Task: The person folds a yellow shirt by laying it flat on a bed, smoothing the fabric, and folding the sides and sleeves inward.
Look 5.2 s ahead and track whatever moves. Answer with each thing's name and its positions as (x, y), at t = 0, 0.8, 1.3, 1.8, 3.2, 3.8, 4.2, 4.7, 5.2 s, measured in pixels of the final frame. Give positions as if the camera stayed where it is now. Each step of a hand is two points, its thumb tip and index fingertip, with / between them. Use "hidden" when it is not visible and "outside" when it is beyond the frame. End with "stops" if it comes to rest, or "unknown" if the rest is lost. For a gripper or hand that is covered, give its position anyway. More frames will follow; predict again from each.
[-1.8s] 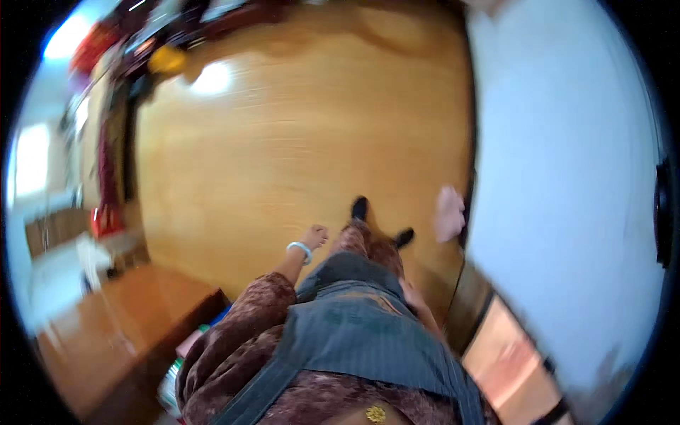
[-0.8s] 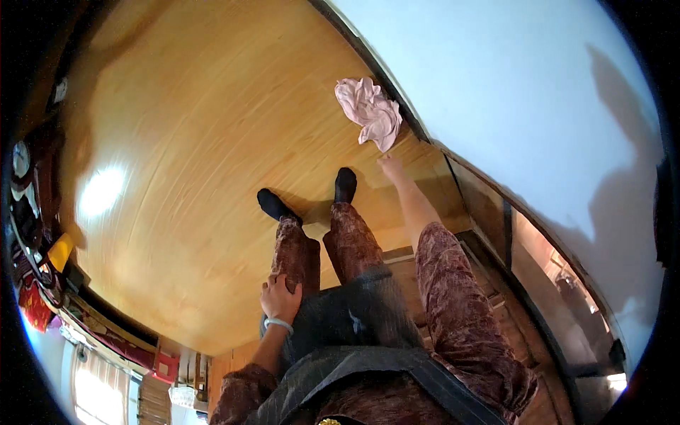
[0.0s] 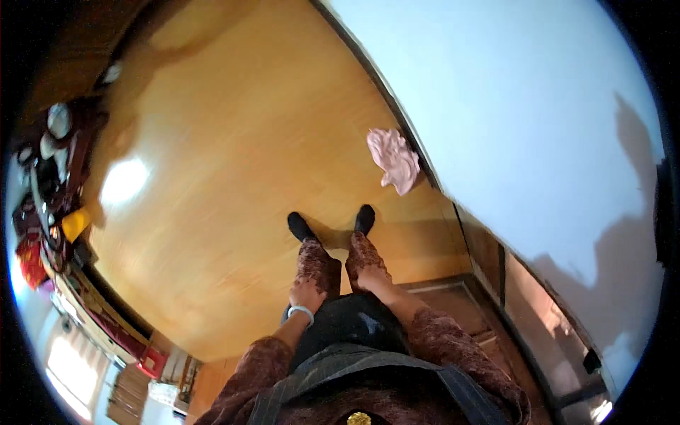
left hand: (334, 290)/(323, 275) (282, 316)/(289, 318) (274, 341)/(279, 338) (271, 332)/(279, 328) (192, 334)/(199, 330) (172, 349)/(177, 346) (170, 357)/(173, 351) (186, 354)/(190, 350) (175, 370)/(178, 368)
right hand: (368, 274)/(369, 263) (363, 247)/(371, 241) unknown

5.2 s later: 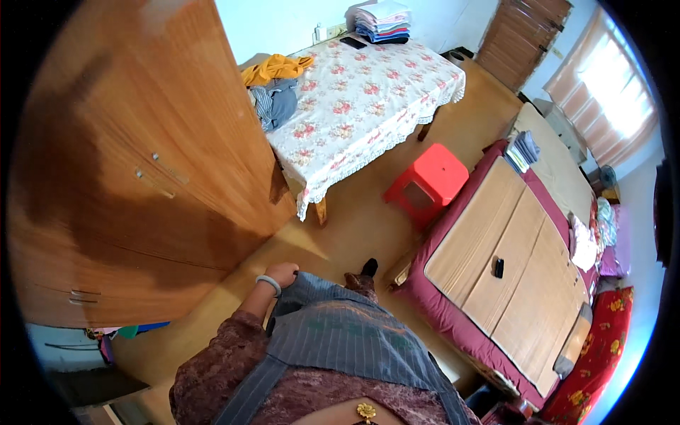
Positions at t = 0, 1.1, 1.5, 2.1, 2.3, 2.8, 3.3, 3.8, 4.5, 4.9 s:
black smartphone: (353, 42) (353, 42) (353, 42) (349, 42) (347, 45) (348, 50) (350, 56) (358, 57) stops
left hand: (296, 277)/(296, 274) (333, 151)/(316, 138) (340, 150)/(323, 137) (338, 156)/(317, 148) (337, 156)/(319, 146) (336, 153)/(319, 142) (337, 148)/(320, 139) unknown
right hand: (400, 297)/(397, 300) (435, 196)/(436, 200) (429, 131)/(430, 135) (347, 62)/(350, 54) (344, 61)/(354, 53) (346, 64)/(354, 55) (353, 71)/(356, 57) (356, 72)/(366, 54) (383, 64)/(383, 64) (383, 64)/(382, 64)

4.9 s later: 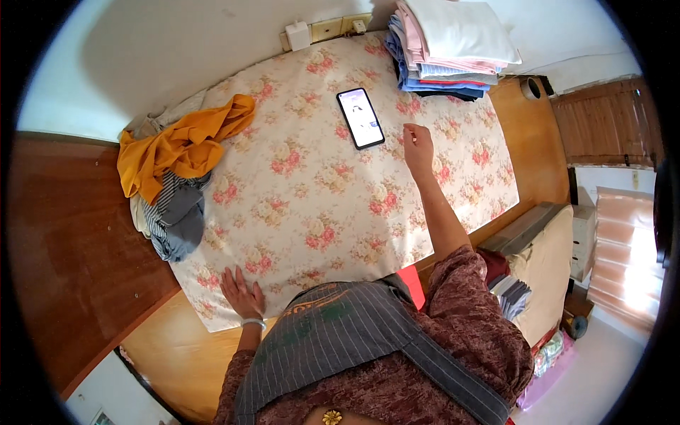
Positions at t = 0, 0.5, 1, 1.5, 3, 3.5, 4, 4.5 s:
yellow T-shirt: (183, 147) (183, 147) (183, 147) (183, 147) (262, 244) stops
right hand: (407, 130)/(406, 126) (408, 135)/(408, 130) (401, 127)/(401, 123) (393, 127)/(392, 123) (374, 107)/(370, 92) (402, 124)/(403, 113) (356, 145)/(356, 128) (366, 139)/(374, 120)

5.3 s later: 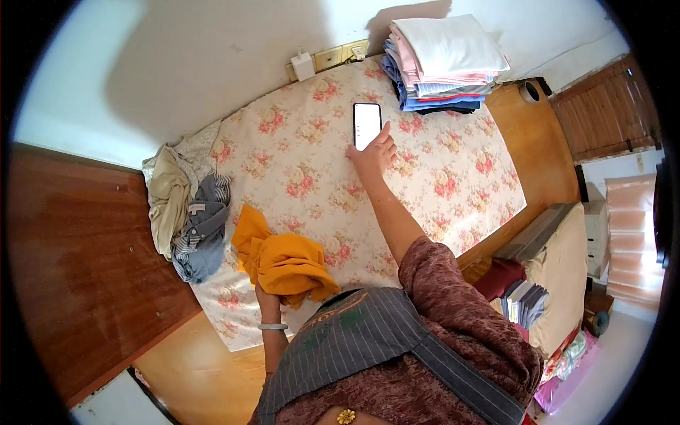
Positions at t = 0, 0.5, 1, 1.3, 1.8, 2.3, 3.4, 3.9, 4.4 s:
yellow T-shirt: (284, 262) (283, 262) (275, 262) (266, 254) (314, 256) (314, 252) (308, 244) (306, 247) (308, 241)
left hand: (270, 272)/(267, 263) (270, 272)/(266, 265) (226, 265)/(234, 250) (208, 264)/(214, 242) (238, 295)/(233, 291) (313, 303)/(283, 293) (295, 287)/(266, 283) (298, 288)/(266, 287) (290, 289)/(266, 288)
right hand: (353, 148)/(392, 124) (369, 137)/(399, 105) (343, 222)/(342, 199) (313, 265)/(300, 244) (388, 207)/(377, 197) (385, 230)/(378, 211) (376, 219)/(370, 201) stops

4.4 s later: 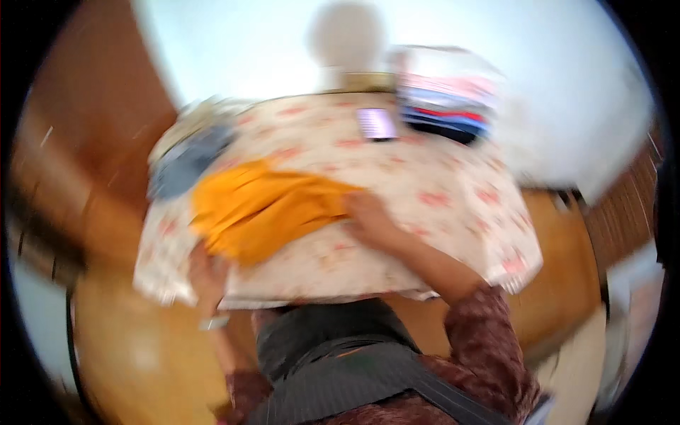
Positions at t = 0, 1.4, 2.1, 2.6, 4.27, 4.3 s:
yellow T-shirt: (266, 207) (265, 207) (259, 207) (261, 203) (307, 223) (308, 223)
left hand: (225, 259)/(204, 241) (220, 261)/(203, 242) (259, 255)/(224, 232) (219, 218)/(219, 216) (271, 273)/(267, 249) (281, 277)/(279, 252)
right hand: (347, 228)/(343, 202) (335, 218)/(337, 199) (354, 207)/(349, 189) (365, 188)/(357, 178) (319, 188)/(316, 178) (317, 190)/(314, 181)

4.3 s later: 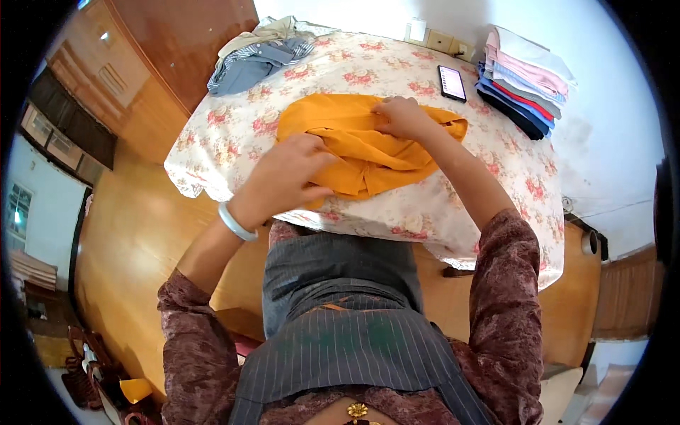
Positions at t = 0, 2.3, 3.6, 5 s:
yellow T-shirt: (363, 143) (340, 29) (368, 161) (377, 141)

